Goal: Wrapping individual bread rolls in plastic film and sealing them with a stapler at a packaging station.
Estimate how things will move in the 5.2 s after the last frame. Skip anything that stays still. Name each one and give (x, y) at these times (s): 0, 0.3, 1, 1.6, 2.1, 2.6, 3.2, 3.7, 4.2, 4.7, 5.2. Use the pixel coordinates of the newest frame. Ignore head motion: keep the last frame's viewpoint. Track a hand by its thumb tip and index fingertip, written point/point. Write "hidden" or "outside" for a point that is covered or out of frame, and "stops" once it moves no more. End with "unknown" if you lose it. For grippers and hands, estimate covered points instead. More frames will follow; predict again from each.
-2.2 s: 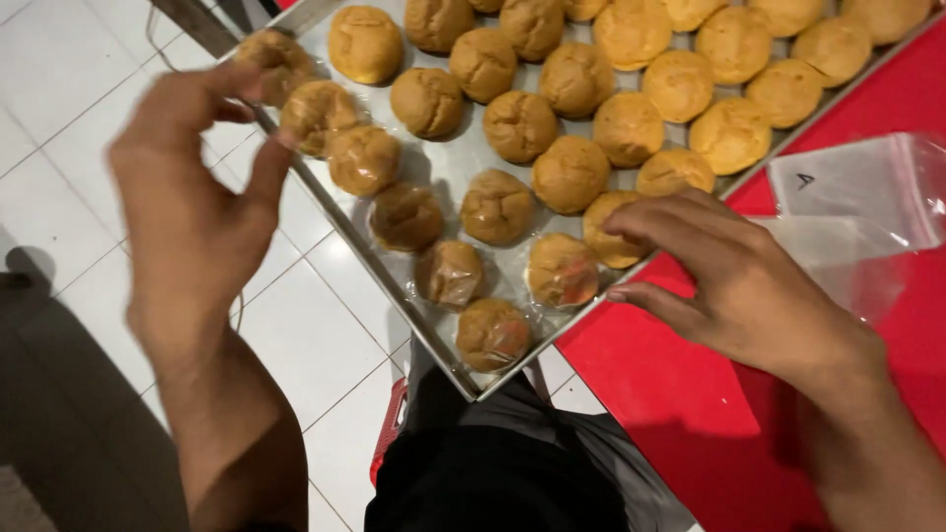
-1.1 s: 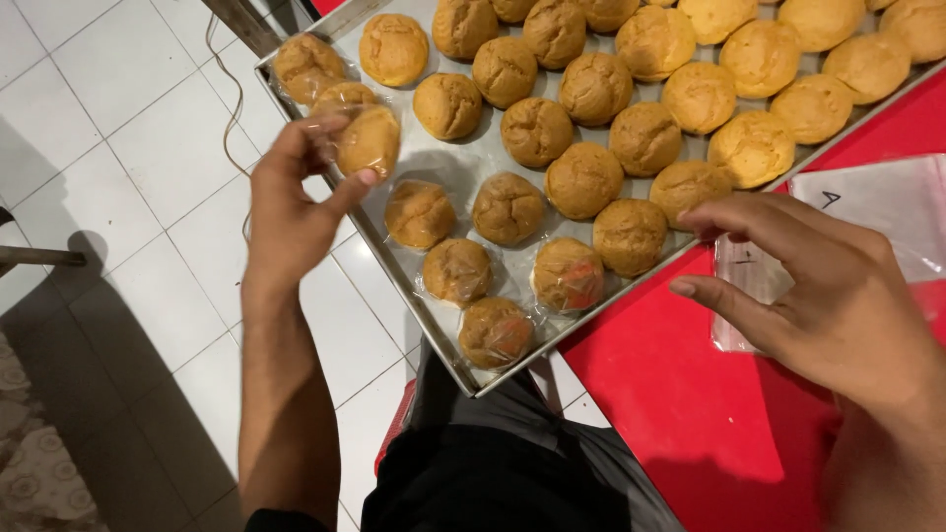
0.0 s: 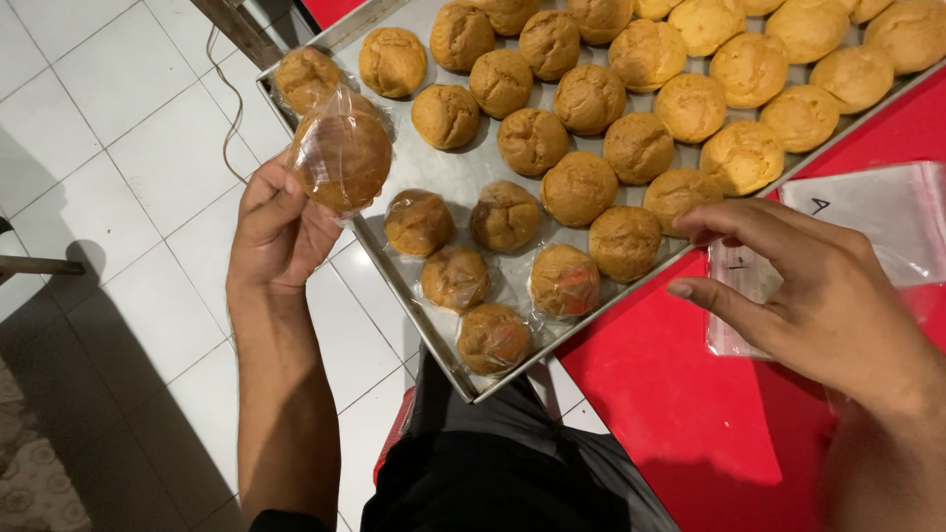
plastic-wrapped bread roll: (341, 157) (347, 157) (358, 145) (382, 163) (406, 171) (406, 171) (406, 171) (406, 171) (406, 171) (360, 170) (366, 162)
plastic-wrapped bread roll: (418, 223) (418, 223) (418, 223) (418, 223) (427, 221) (321, 200) (397, 210) (423, 218) (417, 219) (404, 219) (402, 226)
left hand: (301, 186)/(305, 201) (310, 185)/(332, 164) (362, 176)/(332, 152) (374, 190)/(344, 141) (423, 198)/(431, 194) (309, 184)/(318, 161) (369, 179)/(383, 179) (418, 201)/(422, 197) (350, 192)/(352, 160) (362, 161)/(367, 164) (356, 160)/(359, 158)
right hand: (681, 295)/(682, 228) (680, 296)/(682, 227) (680, 293)/(681, 224) (678, 289)/(675, 220) (665, 304)/(664, 229) (670, 303)/(675, 231) (668, 300)/(668, 227) (667, 297)/(667, 231) (588, 303)/(589, 242) (417, 228)/(411, 208) (397, 218)/(404, 216)

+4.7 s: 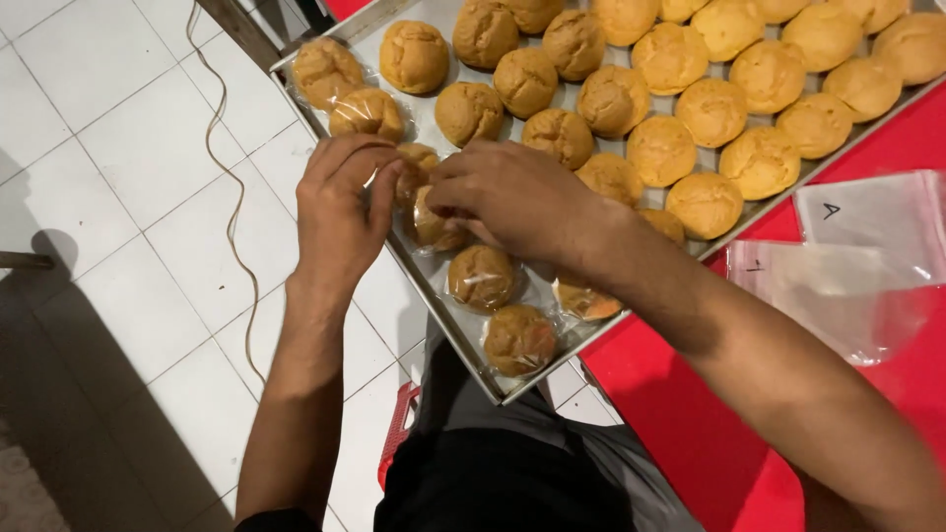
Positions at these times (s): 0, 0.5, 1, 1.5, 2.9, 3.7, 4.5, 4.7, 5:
left hand: (398, 159)/(403, 162) (390, 158)/(394, 155) (491, 318)/(474, 252) (506, 303)/(488, 282) (503, 300)/(487, 269) (369, 251)/(380, 265) (747, 466)/(750, 452) (755, 424)/(756, 358) (763, 372)/(768, 324)
right hand: (451, 228)/(445, 208) (431, 217)/(436, 215) (535, 233)/(505, 188) (587, 230)/(575, 196) (554, 247)/(521, 216) (860, 291)/(875, 255) (849, 304)/outside (916, 280)/outside (908, 294)/outside

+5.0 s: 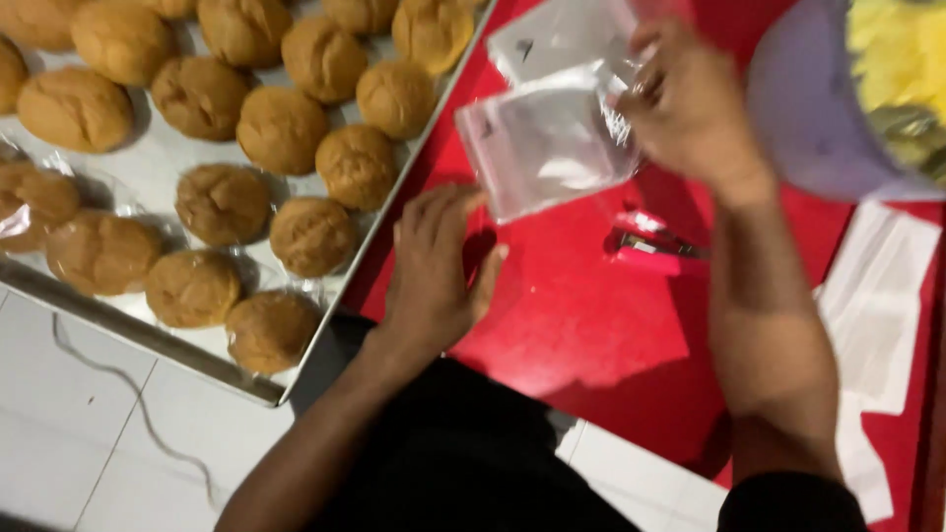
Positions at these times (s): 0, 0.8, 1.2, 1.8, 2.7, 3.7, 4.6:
pack of clear plastic bags: (550, 143) (522, 178) (521, 193) (520, 201) (521, 186) (548, 85) (598, 49)
single clear plastic bag: hidden hidden hidden hidden hidden (755, 88) (705, 205)
left hand: (501, 245)/(482, 197) (473, 179)/(450, 127) (504, 202)/(482, 136) (495, 208)/(504, 192) (476, 197)/(428, 249) (511, 154)/(480, 111) (521, 178)/(532, 135)
right hand: (617, 101)/(632, 54) (690, 86)/(665, 108) (606, 134)/(652, 104) (594, 149)/(648, 97) (606, 147)/(646, 84) (837, 41)/(857, 29) (751, 120)/(780, 80)

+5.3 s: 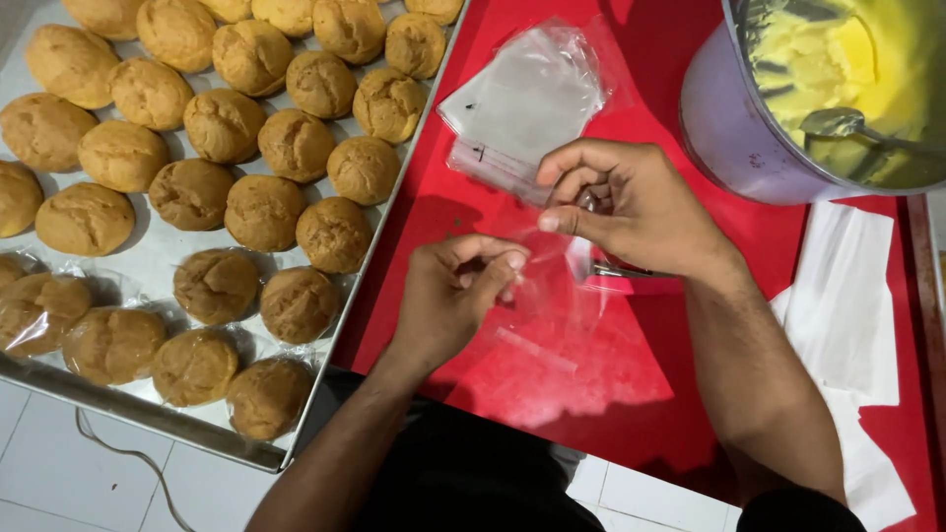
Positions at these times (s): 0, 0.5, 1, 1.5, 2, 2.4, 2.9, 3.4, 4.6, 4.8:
single clear plastic bag: (544, 300) (502, 247) (457, 229) (437, 209) (432, 198) (443, 198) (455, 218) (494, 230) (478, 230) (479, 234)
left hand: (518, 258)/(528, 252) (453, 223)/(462, 223) (412, 212)/(420, 205) (409, 214)/(410, 219) (384, 210)/(380, 212) (427, 221)/(415, 211) (443, 224)/(432, 228) (438, 241)/(414, 190) (441, 238)/(431, 235) (444, 240)/(439, 231)
right hand: (539, 226)/(538, 188) (534, 235)/(525, 185) (485, 271)/(487, 200) (494, 240)/(507, 171) (498, 233)/(479, 224) (520, 205)/(522, 185) (489, 247)/(480, 251) (538, 191)/(536, 186) (517, 246)/(506, 188) (520, 237)/(509, 217)

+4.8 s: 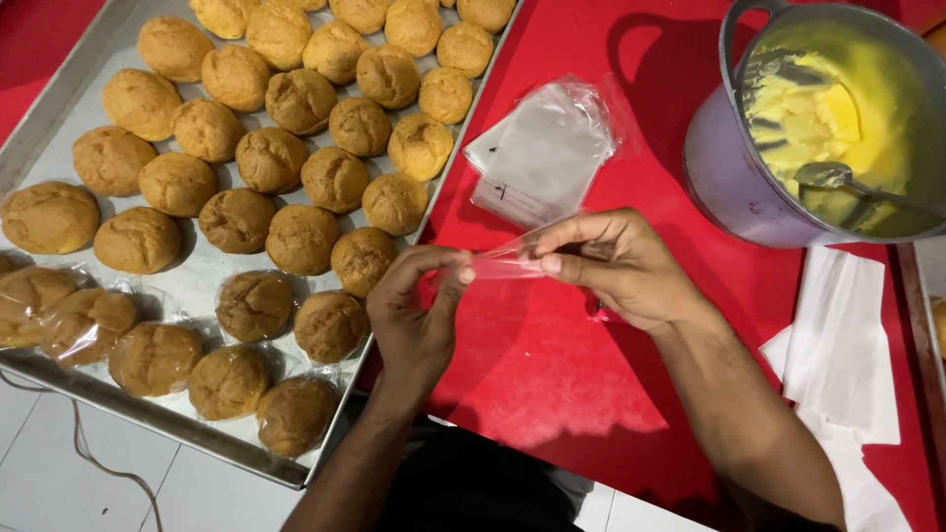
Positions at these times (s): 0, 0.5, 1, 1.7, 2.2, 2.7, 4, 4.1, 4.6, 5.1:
single clear plastic bag: (506, 262) (509, 273) (509, 282) (503, 290) (499, 296) (474, 306) (12, 368) (9, 366) outside outside
golden bread roll: (137, 239) (137, 239) (137, 239) (137, 239) (137, 239) (137, 239) (137, 239) (137, 239) (137, 241) (116, 254)
left hand: (473, 266)/(469, 257) (488, 281)/(478, 240) (501, 302)/(481, 245) (433, 290)/(432, 207) (445, 284)/(449, 242) (420, 276)/(416, 238) outside outside outside outside
right hand: (543, 265)/(533, 247) (542, 284)/(481, 249) (558, 279)/(467, 263) (466, 392)/(445, 287) (459, 402)/(438, 298) (464, 409)/(441, 303) (148, 260)/(104, 204) (134, 257)/(77, 203) (127, 258)/(84, 212) (122, 288)/(70, 254)

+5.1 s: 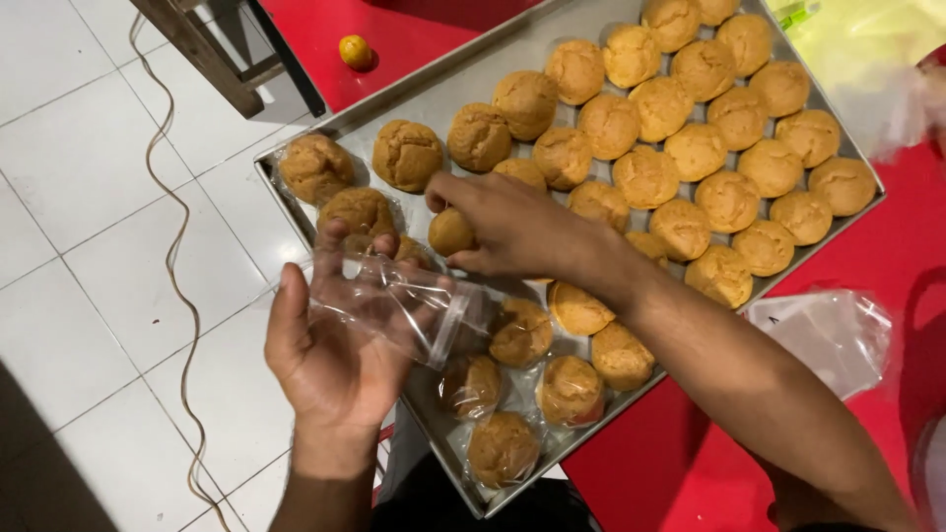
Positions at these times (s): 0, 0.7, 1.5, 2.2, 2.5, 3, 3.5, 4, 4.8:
single clear plastic bag: (392, 306) (767, 514) (813, 517) (793, 512) (782, 511) (778, 501) (783, 497) (785, 490) (785, 490)
golden bread roll: (460, 233) outside outside (750, 524) outside (761, 526) (762, 517) (767, 510) (773, 517)
left hand: (292, 270)/(338, 232) (698, 438)/(719, 417) (802, 467)/(768, 419) (824, 492)/(787, 433) (822, 495)/(796, 443) (815, 497)/(762, 387) (798, 483)/(805, 461) (789, 487)/(786, 446) (824, 526)/(836, 446)
right hand: (453, 268)/(440, 220) outside/(849, 505) outside outside/(788, 528) outside outside/(764, 502) outside/(765, 497) outside/(772, 486) outside/(762, 485)

